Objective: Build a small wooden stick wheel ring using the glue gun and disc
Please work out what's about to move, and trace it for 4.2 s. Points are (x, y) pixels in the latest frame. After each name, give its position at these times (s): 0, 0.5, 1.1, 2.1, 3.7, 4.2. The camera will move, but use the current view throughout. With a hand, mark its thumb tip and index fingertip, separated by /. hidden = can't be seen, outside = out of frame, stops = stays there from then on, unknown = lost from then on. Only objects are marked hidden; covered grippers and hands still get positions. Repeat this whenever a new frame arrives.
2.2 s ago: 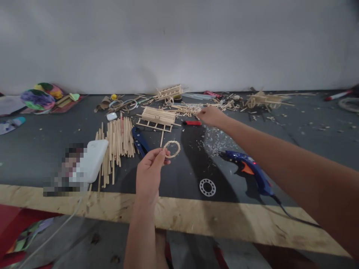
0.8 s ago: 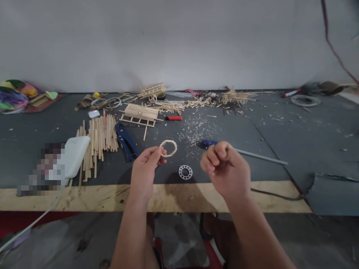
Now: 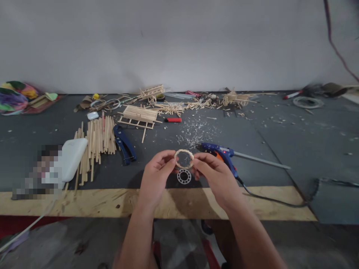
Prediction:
wooden stick wheel ring: (184, 158) (181, 163) (184, 164) (170, 149) hidden hidden
white perforated disc: (184, 176) (184, 176) (184, 176) (184, 176) (169, 164) (171, 161)
left hand: (177, 158)/(177, 154) (178, 159)/(173, 159) (177, 159)/(176, 161) (173, 157)/(172, 157) (178, 165)/(172, 157) (169, 160)/(173, 161)
right hand: (192, 160)/(190, 161) (190, 164)/(188, 165) (194, 163)/(190, 165) (209, 152)/(210, 160) unknown

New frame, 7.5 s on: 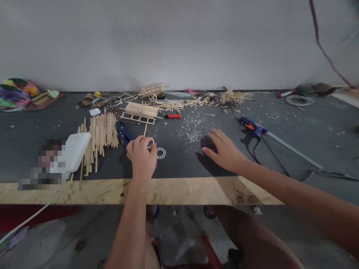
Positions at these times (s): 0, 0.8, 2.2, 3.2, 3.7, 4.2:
left hand: (153, 144)/(154, 140) (166, 158)/(172, 155) (177, 163)/(183, 162) stops
right hand: (205, 147)/(208, 134) (188, 127)/(188, 122) (193, 134)/(192, 138) (192, 136)/(191, 131) (193, 128)/(193, 129) (201, 120)/(197, 122)

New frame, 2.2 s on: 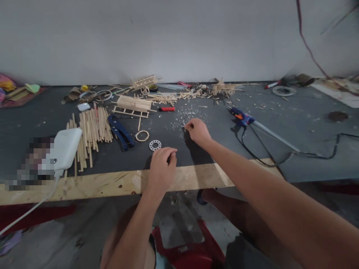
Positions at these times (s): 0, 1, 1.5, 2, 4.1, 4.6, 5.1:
right hand: (187, 126)/(186, 129) (186, 128)/(185, 123) (187, 120)/(187, 121) (194, 111)/(191, 114) unknown

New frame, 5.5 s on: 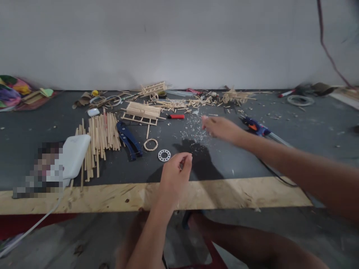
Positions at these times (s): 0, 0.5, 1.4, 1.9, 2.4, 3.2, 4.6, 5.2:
white perforated disc: (164, 155) (164, 155) (164, 155) (165, 155) (172, 158) (202, 152) (204, 158) (209, 157)
left hand: (191, 157)/(193, 157) (189, 157)/(193, 161) (193, 162)/(200, 164) (168, 152)/(167, 147) (176, 158)/(177, 151) (207, 162)/(205, 159) (205, 158)/(208, 155) (203, 162)/(204, 160)
right hand: (201, 115)/(204, 130) (193, 150)/(191, 141) (184, 106)/(181, 108) (208, 105)/(204, 117) (205, 158)/(202, 158) (208, 154)/(208, 156) (205, 155)/(197, 159) (207, 157)/(203, 153)

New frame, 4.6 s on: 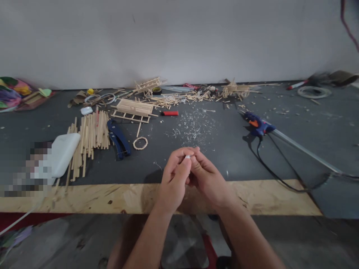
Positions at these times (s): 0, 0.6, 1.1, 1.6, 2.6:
white perforated disc: (188, 158) (193, 157) (196, 158) (205, 156) (207, 159)
left hand: (188, 158)/(193, 155) (187, 163)/(188, 161) (163, 152)/(164, 150) (132, 148)/(126, 143) (194, 169)/(193, 176)
right hand: (188, 155)/(181, 160) (192, 157)/(188, 153) (196, 154)/(191, 150) (205, 156)/(203, 144) (188, 156)/(176, 157)

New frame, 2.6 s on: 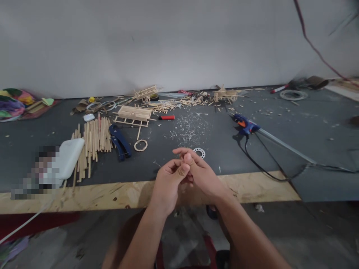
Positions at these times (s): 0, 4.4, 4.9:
white perforated disc: (199, 154) (208, 145) (207, 144)
right hand: (184, 152)/(174, 154) (204, 147)/(203, 142) (211, 134)/(217, 130)

